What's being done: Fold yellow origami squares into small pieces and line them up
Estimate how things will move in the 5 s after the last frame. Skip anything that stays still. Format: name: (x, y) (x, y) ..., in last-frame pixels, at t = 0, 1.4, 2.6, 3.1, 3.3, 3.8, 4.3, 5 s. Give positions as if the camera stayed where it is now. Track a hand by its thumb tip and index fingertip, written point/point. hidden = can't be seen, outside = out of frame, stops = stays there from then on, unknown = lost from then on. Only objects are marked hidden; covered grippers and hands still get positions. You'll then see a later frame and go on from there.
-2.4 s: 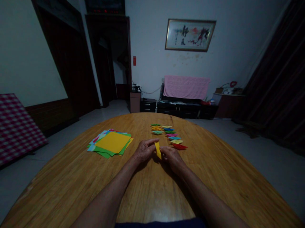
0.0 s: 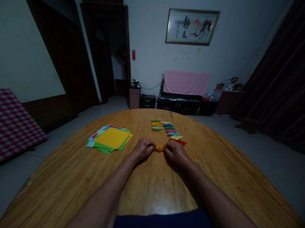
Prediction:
yellow origami boat: (159, 148) (159, 150) (161, 149) (162, 149) (162, 150) (162, 150) (158, 140) (160, 133)
left hand: (153, 147)/(157, 148) (154, 148)/(157, 151) (154, 149)/(157, 151) (153, 149)/(154, 148) (153, 148)/(154, 149) (154, 148)/(155, 150) (151, 139)/(152, 140) (153, 132)/(153, 134)
right hand: (166, 149)/(164, 151) (163, 147)/(162, 152) (168, 149)/(165, 151) (174, 152)/(170, 151) (174, 152)/(170, 153) (173, 151)/(171, 154) (172, 150)/(170, 152) (161, 144)/(160, 145)

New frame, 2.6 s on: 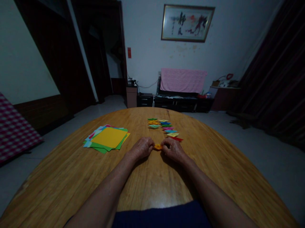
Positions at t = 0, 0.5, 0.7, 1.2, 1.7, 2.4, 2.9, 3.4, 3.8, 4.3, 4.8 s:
yellow origami boat: (158, 147) (159, 147) (159, 147) (159, 147) (155, 137) (156, 131) stops
left hand: (151, 146)/(154, 149) (150, 146)/(151, 146) (150, 146)/(151, 147) (151, 146)/(152, 148) (148, 137)/(149, 139) (150, 130)/(151, 132) stops
right hand: (164, 147)/(162, 148) (171, 149)/(166, 148) (171, 149)/(167, 150) (169, 148)/(168, 151) (168, 147)/(166, 150) (158, 142)/(157, 143) (156, 138)/(155, 139) stops

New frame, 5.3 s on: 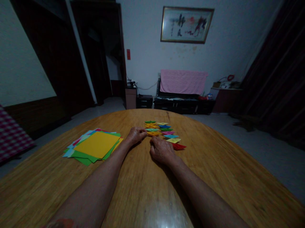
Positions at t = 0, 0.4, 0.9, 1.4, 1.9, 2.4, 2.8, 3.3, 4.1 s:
yellow origami paper sheet: (98, 144) (98, 144) (98, 144) (98, 144) (98, 144) (95, 142) (95, 142) (95, 141) (124, 144)
left hand: (147, 133)/(147, 135) (148, 134)/(148, 135) (141, 135)/(143, 135) (108, 148)/(104, 145) (104, 145)/(106, 146) (102, 144)/(103, 146) (103, 143)/(104, 145) (103, 141)/(101, 144) (132, 152)/(129, 154)
right hand: (153, 145)/(152, 144) (153, 145)/(152, 144) (153, 146)/(151, 143) (153, 146)/(151, 144) (153, 147)/(151, 144) (154, 149)/(152, 146) (154, 150)/(151, 147) (154, 150)/(151, 147) (144, 156)/(141, 140)

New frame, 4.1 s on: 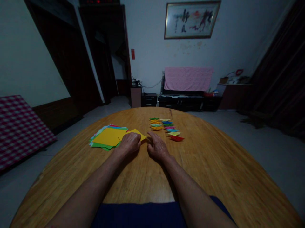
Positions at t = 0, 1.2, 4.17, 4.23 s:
yellow origami paper sheet: (134, 136) (137, 138) (146, 142) (146, 142)
left hand: (140, 141)/(138, 143) (131, 143)/(134, 139) (139, 145)/(141, 145) (139, 145)/(141, 145)
right hand: (150, 145)/(147, 133) (149, 141)/(146, 142) (155, 143)/(154, 146) (155, 143)/(154, 145)

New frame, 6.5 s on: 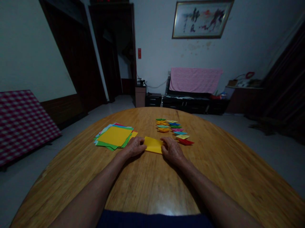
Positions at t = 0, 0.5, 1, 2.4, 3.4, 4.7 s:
left hand: (144, 148)/(146, 148) (148, 141)/(150, 140) (148, 139)/(148, 133) (148, 139)/(143, 143) (147, 139)/(143, 143) (147, 141)/(143, 146)
right hand: (164, 146)/(161, 139) (163, 141)/(163, 132) (163, 139)/(164, 143) (164, 139)/(167, 145) (164, 139)/(168, 146) (164, 140)/(168, 148)

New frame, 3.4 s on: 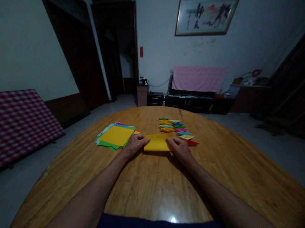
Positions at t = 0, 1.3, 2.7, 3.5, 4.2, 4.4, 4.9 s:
yellow origami paper sheet: (157, 142) (158, 145) (156, 149) stops
left hand: (150, 140)/(146, 144) (150, 141)/(145, 146) (149, 144)/(148, 145) (152, 144)/(151, 147) (158, 152)/(152, 148) (155, 153)/(152, 147) (147, 152)/(152, 145)
right hand: (167, 139)/(172, 147) (167, 141)/(172, 149) (163, 147)/(162, 150) (160, 150)/(160, 148) (162, 151)/(160, 149) (163, 152)/(160, 148) (169, 155)/(161, 148)

